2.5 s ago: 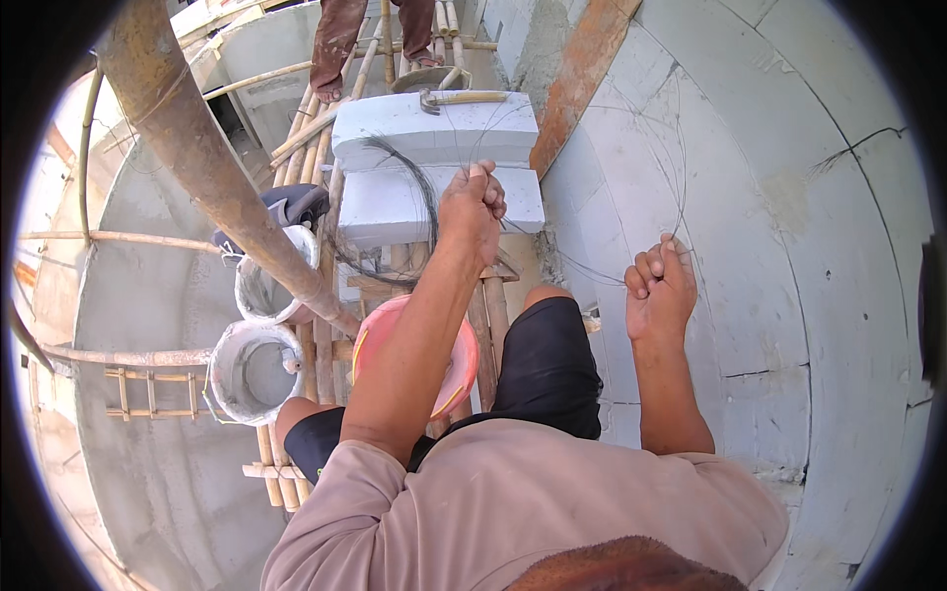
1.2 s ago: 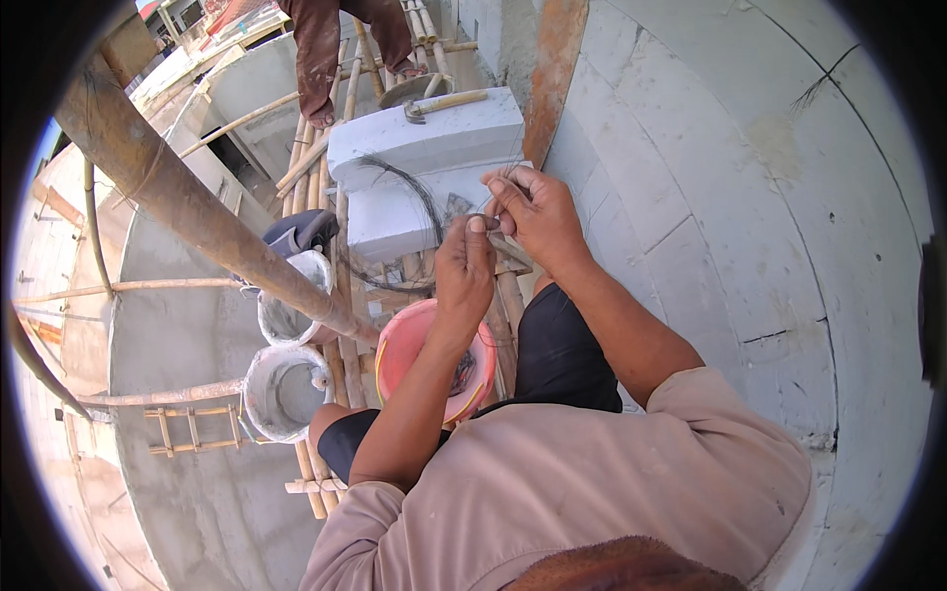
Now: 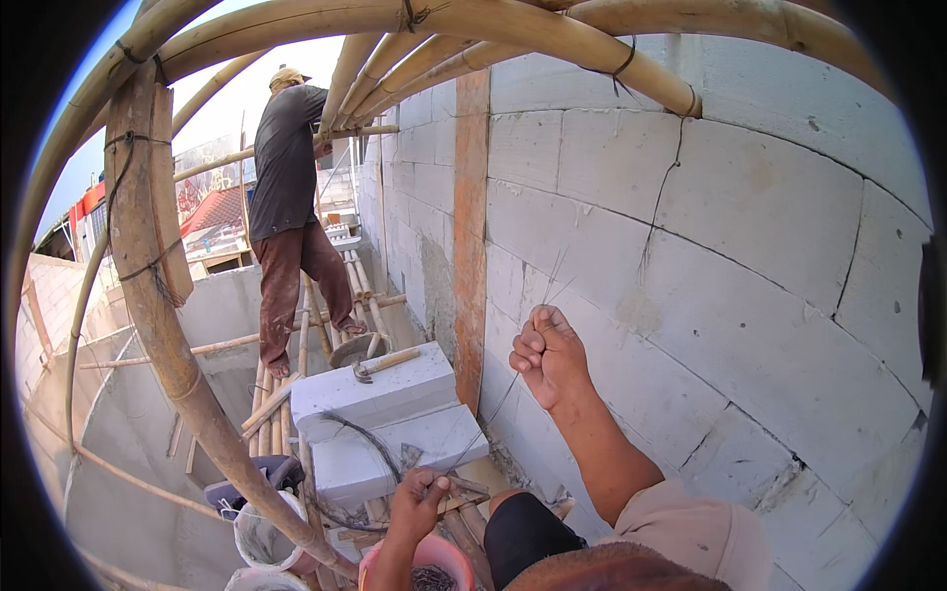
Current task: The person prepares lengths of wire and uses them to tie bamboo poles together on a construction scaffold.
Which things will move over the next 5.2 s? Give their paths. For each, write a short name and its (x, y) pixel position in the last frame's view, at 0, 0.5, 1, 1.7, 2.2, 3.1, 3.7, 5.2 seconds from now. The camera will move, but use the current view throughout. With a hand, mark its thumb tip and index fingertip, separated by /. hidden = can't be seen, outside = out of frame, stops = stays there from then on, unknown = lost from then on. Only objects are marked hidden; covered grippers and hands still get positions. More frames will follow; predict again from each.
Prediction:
bundle of thin dark tie wire: (493, 415) (496, 454) (527, 516) (465, 443) (462, 417) (486, 307) (569, 198) (480, 114)
left hand: (444, 478)/(447, 482) (390, 426)/(394, 419) (399, 370)/(411, 371) (456, 397)/(466, 398) (456, 429)/(457, 436) (335, 284)/(361, 280) (423, 102)/(453, 126) (534, 5)/outside
right hand: (540, 310)/(537, 324) (578, 378)/(579, 393) (532, 372)/(528, 379) (451, 382)/(451, 382) (492, 427)/(469, 421) (584, 330)/(567, 326) (647, 309)/(639, 288) (720, 100)/(708, 76)

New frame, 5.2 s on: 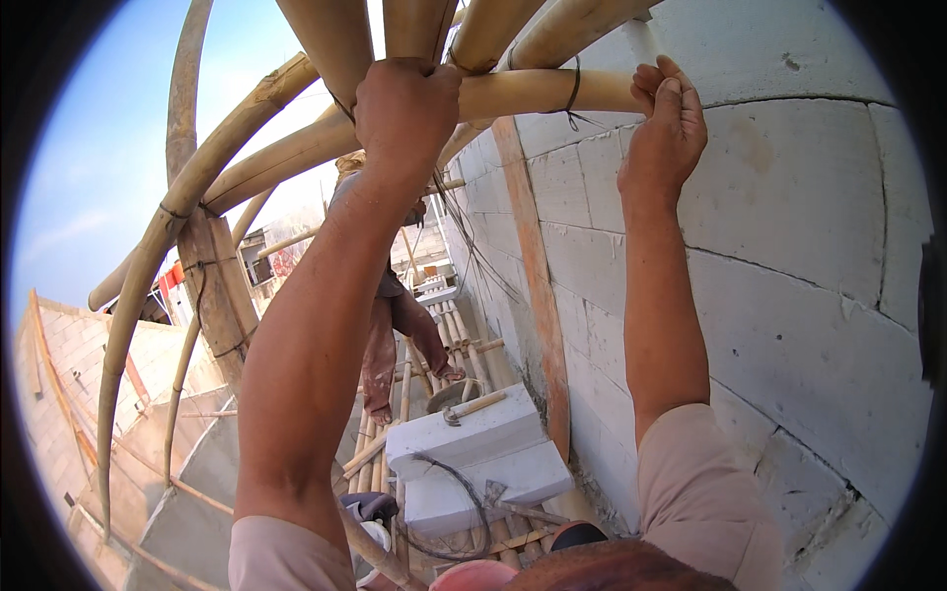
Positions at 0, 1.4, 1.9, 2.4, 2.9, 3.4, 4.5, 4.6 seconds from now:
bundle of thin dark tie wire: (448, 192) (436, 109) (449, 105) (462, 97) (460, 105) (445, 116) (428, 111) (430, 109)
left hand: (450, 76)/(434, 77) (461, 128)/(471, 136) (485, 132)/(475, 126) (526, 105)/(529, 100) (514, 101)/(510, 102) (497, 123)/(491, 128) (465, 124)/(459, 130) (453, 120)/(446, 122)
right hand: (674, 83)/(657, 61) outside/(514, 2) (511, 1)/(501, 12) (513, 2)/(505, 14) (513, 6)/(507, 18) (584, 140)/(568, 146) (504, 104)/(498, 106) (502, 101)/(502, 108)

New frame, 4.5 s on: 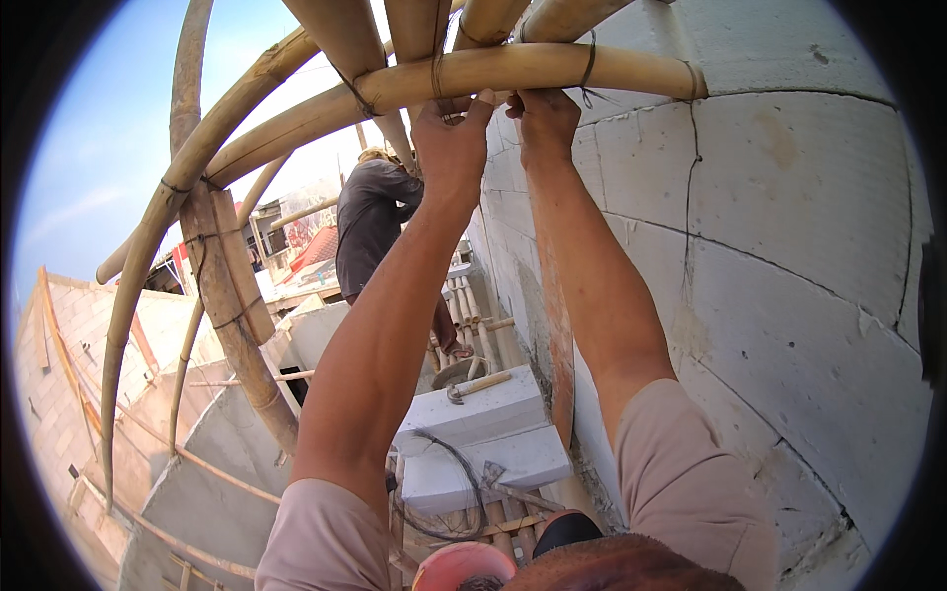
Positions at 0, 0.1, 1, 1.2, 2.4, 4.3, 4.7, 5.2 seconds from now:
bundle of thin dark tie wire: (440, 81) (441, 79) (481, 78) (484, 74) (485, 75) hidden hidden hidden
bundle of thin dark tie wire: hidden hidden hidden hidden hidden (342, 538) (415, 566) (462, 452)
left hand: (477, 94)/(472, 101) (463, 89)/(457, 91) (495, 89)/(495, 89) (506, 90)/(508, 92) (495, 94)/(489, 99) (331, 537)/(332, 528) (398, 574)/(405, 566) (440, 558)/(448, 551)
right hand: (521, 77)/(515, 79) (519, 74)/(519, 80) (502, 122)/(495, 116) (508, 125)/(500, 119) (508, 106)/(506, 100) (460, 341)/(460, 349) (472, 455)/(477, 453) (471, 446)/(476, 449)

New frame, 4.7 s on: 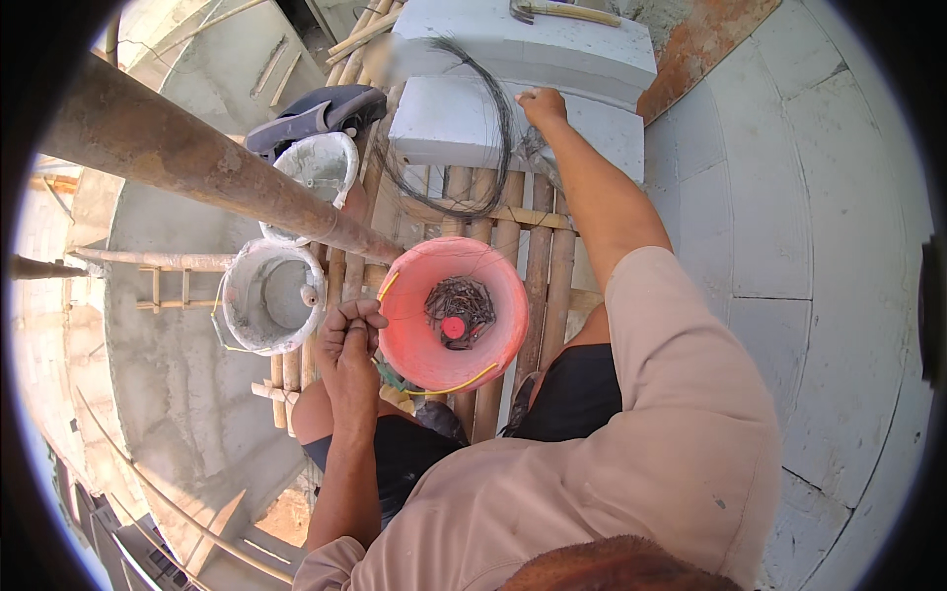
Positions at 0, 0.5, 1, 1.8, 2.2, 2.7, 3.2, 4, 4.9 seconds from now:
bundle of thin dark tie wire: (388, 303) (512, 94) (523, 88) (770, 288) (637, 193) (526, 131) (527, 145) (601, 206) (600, 169)
left hand: (358, 319)/(372, 303) (430, 279)/(444, 268) (497, 114)/(468, 113) (499, 104)/(500, 107) (461, 29)/(468, 11) outside outside (577, 71)/(595, 109) (595, 167)/(595, 170)
right hand: (514, 97)/(521, 97) (519, 85)/(524, 92) (535, 78)/(527, 84) (869, 178)/(853, 165) (680, 190)/(663, 194) (647, 240)/(634, 241) (655, 251)/(640, 252) (624, 223)/(622, 214) (619, 123)/(610, 119)

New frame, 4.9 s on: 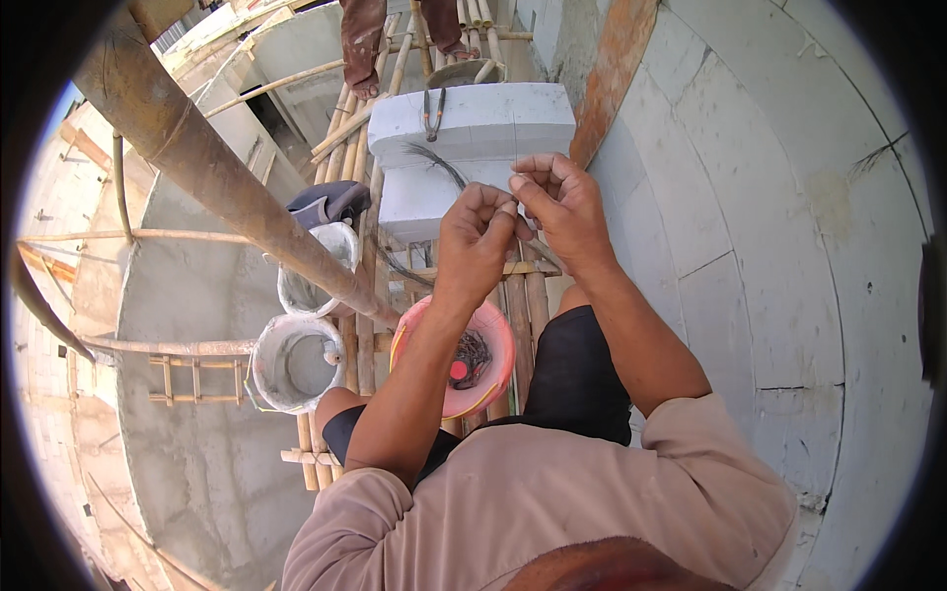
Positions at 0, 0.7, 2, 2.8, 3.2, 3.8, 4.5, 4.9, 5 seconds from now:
bundle of thin dark tie wire: (515, 204) (520, 220) (638, 233) (529, 124) (573, 156) (548, 160) (540, 218) (545, 226) (552, 213)
left hand: (512, 204)/(513, 205) (515, 213)/(520, 219) (454, 202)/(453, 196) (522, 172)/(536, 165) (555, 215)/(566, 214) (563, 191)/(574, 188) (519, 232)/(525, 235) (526, 237)/(537, 245) (518, 231)/(528, 241)
right hand: (516, 175)/(513, 174) (523, 208)/(519, 203) (810, 160)/(798, 162) (562, 92)/(561, 87) (594, 89)/(585, 89) (560, 118)/(552, 126) (578, 195)/(579, 178) (584, 228)/(561, 216) (611, 212)/(591, 200)

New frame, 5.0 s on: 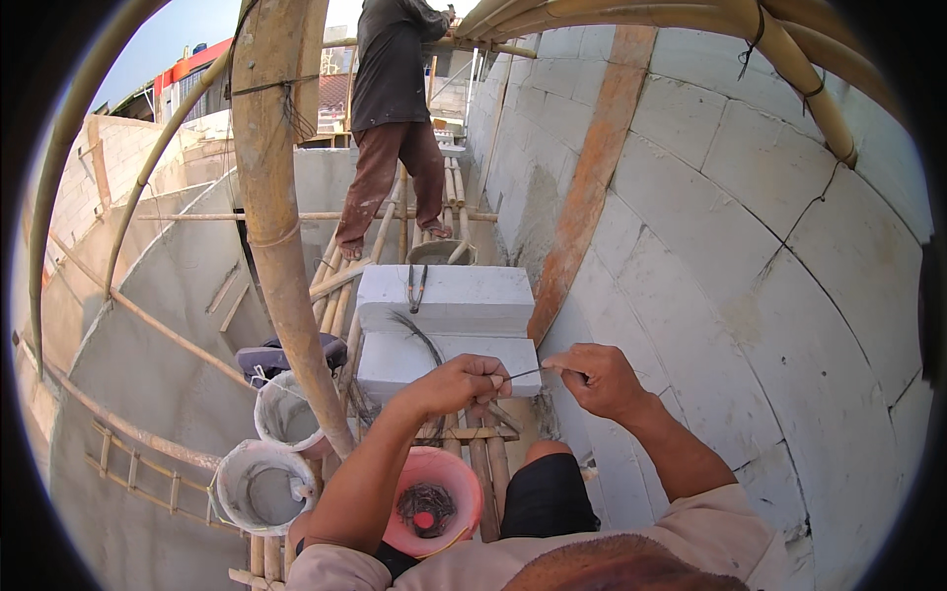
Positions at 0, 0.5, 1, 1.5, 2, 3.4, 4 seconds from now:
bundle of thin dark tie wire: (525, 372) (604, 253) (816, 135) hidden hidden (833, 76) hidden
left hand: (498, 387)/(505, 395) (480, 248)/(482, 217) outside/(604, 4) outside outside outside outside
right hand: (569, 368)/(555, 360) (708, 311)/(703, 294) (820, 238)/(835, 224) (859, 184)/(870, 167) unknown

